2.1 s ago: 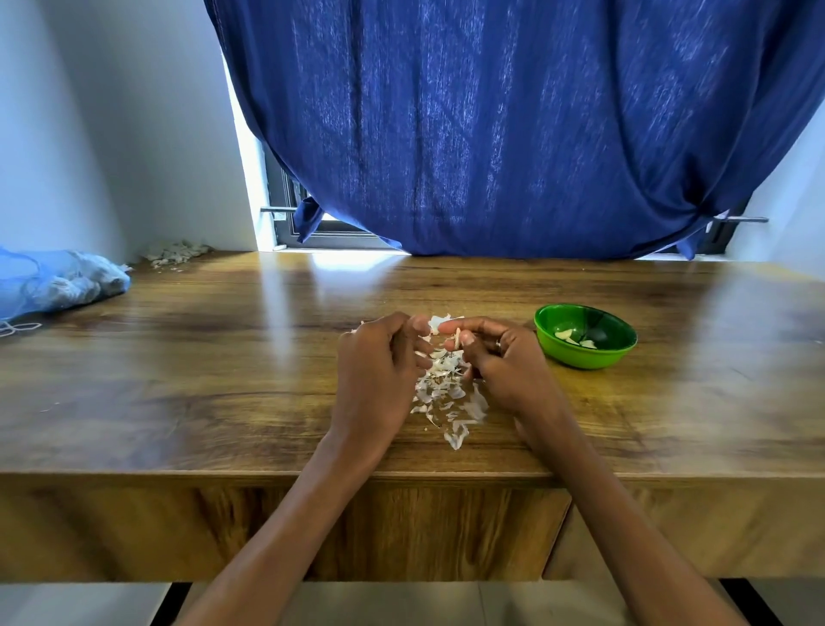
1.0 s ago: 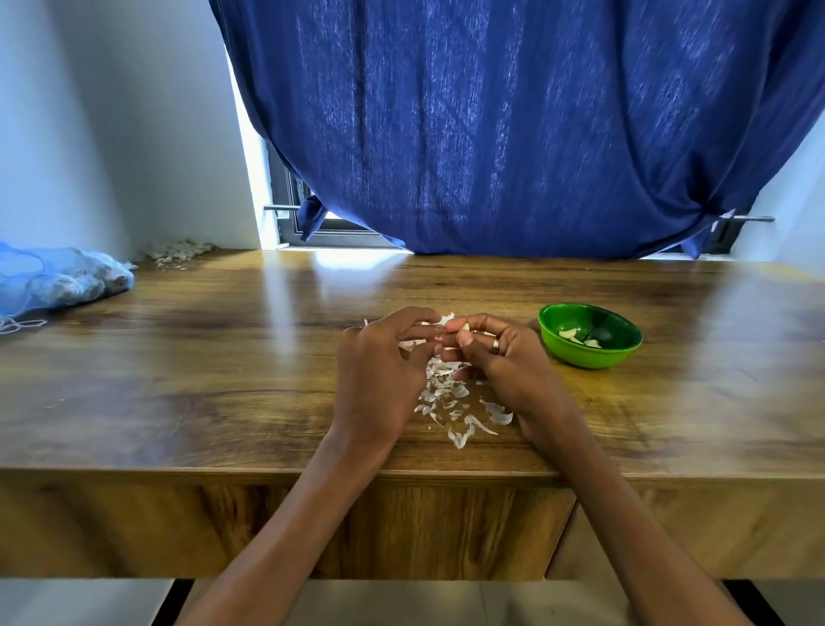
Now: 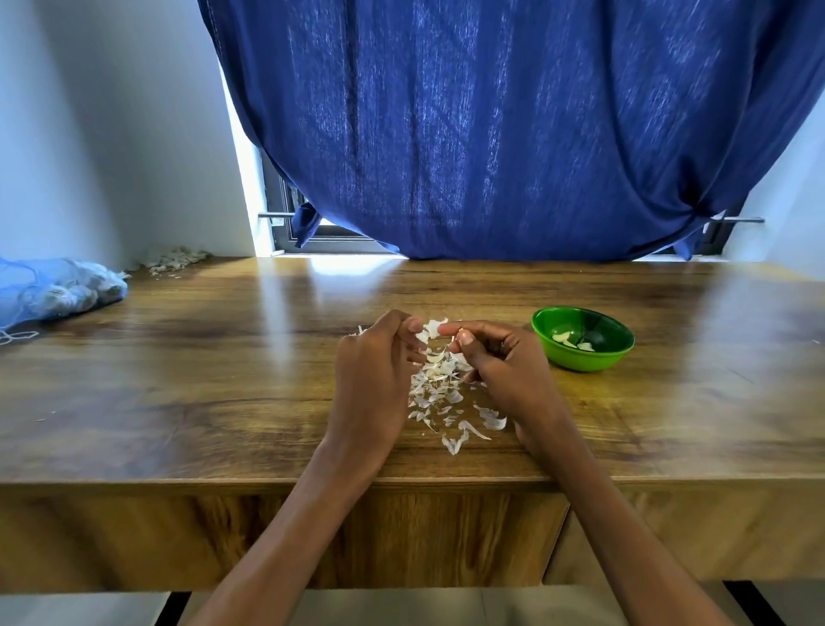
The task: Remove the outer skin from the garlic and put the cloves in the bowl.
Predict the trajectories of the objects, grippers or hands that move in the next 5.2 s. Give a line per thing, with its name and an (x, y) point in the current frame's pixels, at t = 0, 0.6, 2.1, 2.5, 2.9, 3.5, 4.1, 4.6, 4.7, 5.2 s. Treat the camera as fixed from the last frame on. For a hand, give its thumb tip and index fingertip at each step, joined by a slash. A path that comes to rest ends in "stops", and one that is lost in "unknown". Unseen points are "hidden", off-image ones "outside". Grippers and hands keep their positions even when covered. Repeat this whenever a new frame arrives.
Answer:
garlic clove with papery skin: hidden hidden (364, 336) (365, 336) (383, 290) (438, 328) (451, 341) stops
left hand: (406, 319)/(421, 316) (409, 339)/(430, 320) (335, 359)/(343, 318) (335, 359)/(337, 321) (339, 350)/(355, 318) (433, 334)/(439, 316) (451, 344)/(447, 337) (449, 344)/(449, 335) (449, 343)/(451, 331) (442, 334)/(449, 331)
right hand: (461, 335)/(444, 322) (455, 342)/(450, 324) (389, 321)/(373, 318) (363, 328)/(371, 327) (395, 287)/(381, 284) (448, 342)/(439, 323) (448, 351)/(435, 333) (444, 358)/(432, 333) (445, 357)/(434, 337) (442, 363)/(438, 342)

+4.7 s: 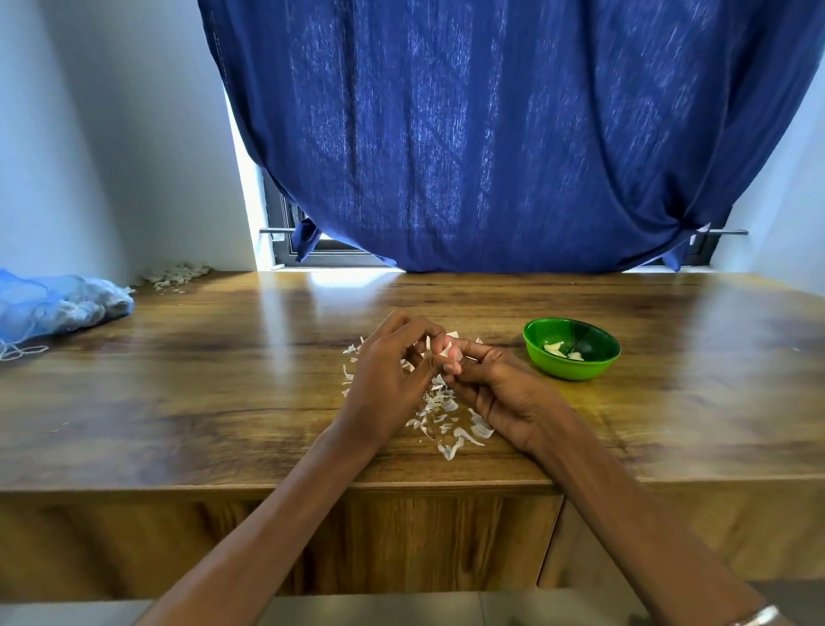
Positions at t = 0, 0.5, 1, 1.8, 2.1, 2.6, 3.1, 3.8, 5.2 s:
garlic clove with papery skin: (446, 350) (443, 349) (443, 347) (431, 341) (433, 346) (433, 361) (432, 367) (436, 361) (426, 343)
left hand: (444, 354)/(445, 343) (437, 346)/(444, 342) (439, 347)/(442, 346) (444, 346)/(432, 336) (443, 348)/(437, 343) (429, 363)/(440, 357) (429, 373)/(438, 362) (430, 370)/(442, 364) (425, 348)/(423, 326)
right hand: (441, 368)/(429, 348) (437, 373)/(433, 353) (441, 374)/(433, 349) (433, 353)/(441, 335) (435, 355)/(435, 349) (432, 368)/(435, 360) (431, 371)/(435, 365) (435, 367)/(436, 369) (437, 347)/(438, 338)

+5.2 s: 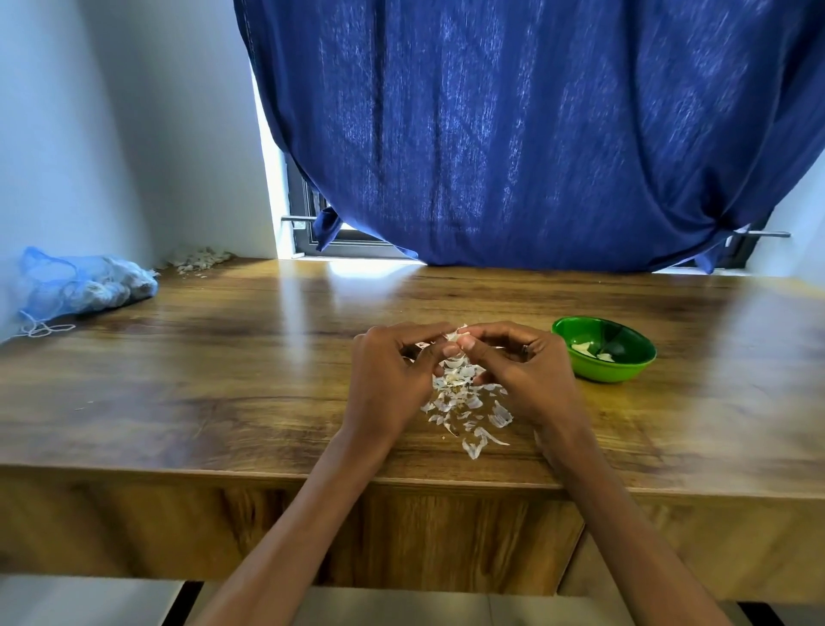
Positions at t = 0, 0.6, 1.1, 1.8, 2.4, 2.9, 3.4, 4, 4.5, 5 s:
left hand: (450, 342)/(450, 319) (454, 343)/(452, 324) (445, 344)/(446, 326) (439, 335)/(437, 319) (440, 338)/(439, 324) (453, 337)/(449, 334) (462, 350)/(450, 346) (469, 346)/(455, 345) (468, 351)/(462, 346) (464, 340)/(465, 340)
right hand: (463, 341)/(465, 333) (466, 341)/(465, 341) (462, 344)/(457, 345) (460, 350)/(458, 353) (466, 342)/(459, 344) (465, 357)/(460, 337) (463, 350)/(458, 338) (462, 353)/(458, 347) (459, 360)/(456, 359) (459, 352)/(456, 354)

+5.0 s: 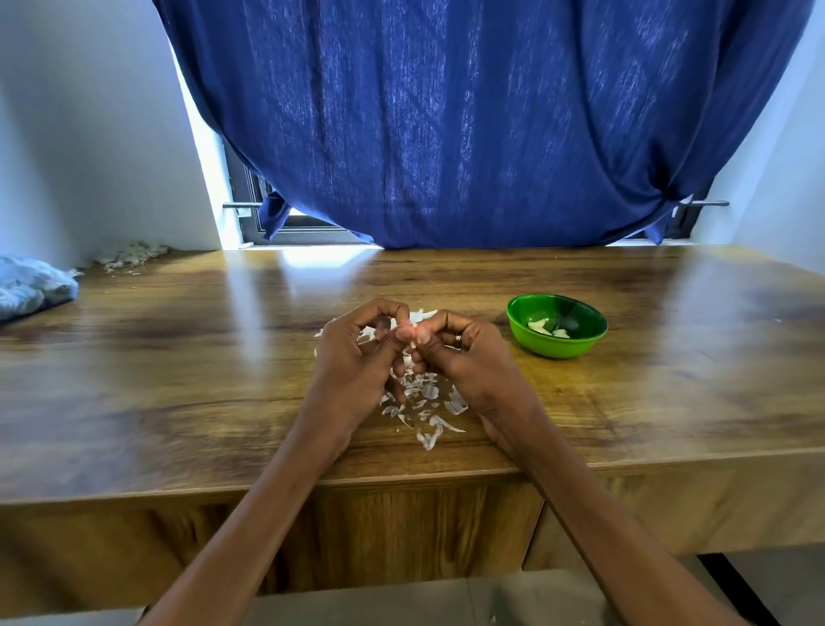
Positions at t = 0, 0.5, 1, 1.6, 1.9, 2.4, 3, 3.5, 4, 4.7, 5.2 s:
left hand: (414, 326)/(415, 326) (407, 329)/(407, 329) (370, 310)/(402, 315) (396, 359)/(394, 313) (375, 325)/(391, 330) (391, 358)/(401, 324) (399, 335)/(392, 306) (391, 353)/(401, 312) (408, 344)/(412, 325) (390, 330)/(395, 319) (402, 333)/(402, 327)
right hand: (411, 339)/(407, 342) (411, 336)/(411, 327) (417, 330)/(415, 319) (418, 330)/(420, 320) (419, 332)/(421, 320) (414, 338)/(418, 326) (417, 340)/(420, 328) (424, 336)/(416, 314) (416, 337)/(418, 330) (441, 311)/(418, 329) (403, 347)/(405, 333)

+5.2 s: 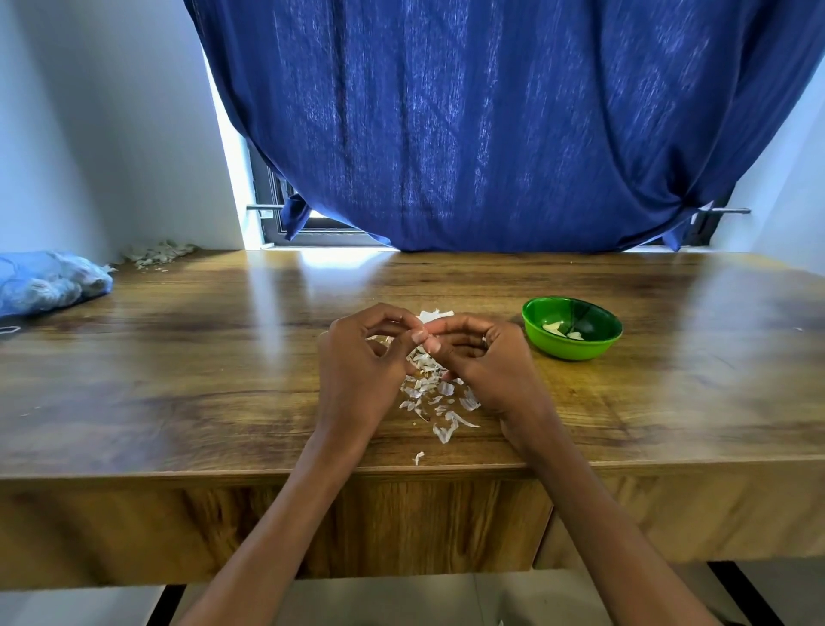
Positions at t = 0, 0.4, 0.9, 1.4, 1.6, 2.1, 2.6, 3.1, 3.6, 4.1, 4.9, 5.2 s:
left hand: (420, 330)/(420, 324) (417, 326)/(413, 324) (438, 333)/(428, 327) (436, 332)/(430, 314) (432, 331)/(430, 320) (429, 334)/(429, 332) (435, 334)/(425, 344) (433, 325)/(433, 326) (431, 321)/(433, 326) (420, 320)/(421, 307) (426, 330)/(425, 317) (432, 336)/(428, 328)
right hand: (421, 344)/(423, 330) (430, 337)/(420, 315) (432, 331)/(429, 328) (430, 339)/(428, 331) (427, 338)/(422, 332) (419, 341)/(419, 348) (423, 342)/(427, 350) (425, 335)/(430, 341) (432, 330)/(437, 337) (437, 331)/(436, 318) (429, 332)/(431, 330) (430, 339)/(428, 337)

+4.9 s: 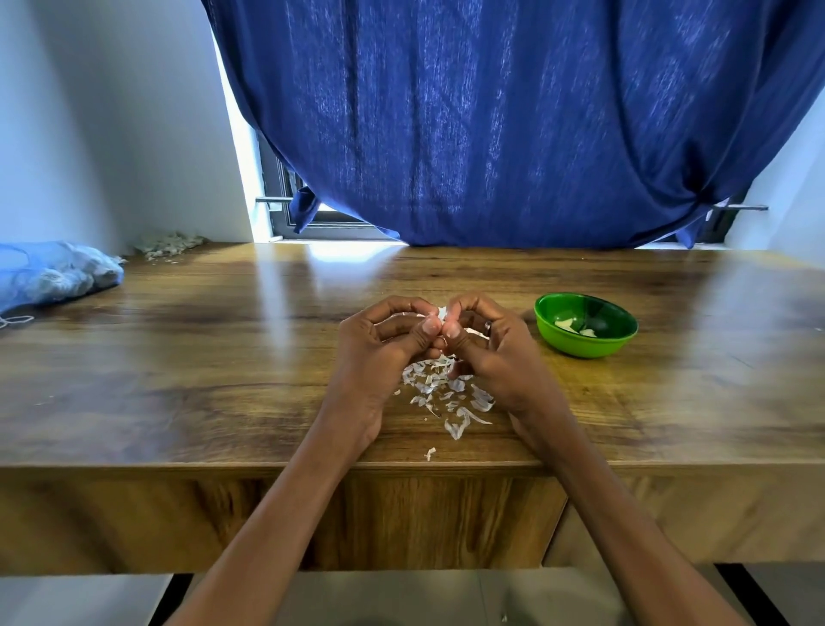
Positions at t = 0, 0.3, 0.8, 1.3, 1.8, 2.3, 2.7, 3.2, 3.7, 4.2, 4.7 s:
garlic clove with papery skin: (441, 320) (443, 326) (443, 334) (445, 332) (445, 330) (445, 326) (444, 323) (446, 321) (454, 331) stops
left hand: (439, 325)/(438, 312) (444, 331)/(440, 324) (442, 341)/(435, 340) (443, 341)/(431, 344) (436, 339)/(429, 345) (440, 333)/(426, 341) (453, 325)/(425, 300) (458, 326)/(437, 317) (443, 326)/(447, 318) (437, 327)/(441, 323) (457, 332)/(447, 334)
right hand: (442, 327)/(443, 325) (442, 335)/(440, 332) (443, 344)/(440, 340) (441, 341)/(439, 338) (442, 337)/(442, 337) (441, 336)/(442, 333) (442, 327)/(442, 324) (454, 324)/(446, 315) (455, 331)/(443, 312) (440, 342)/(439, 326) (443, 344)/(437, 340)

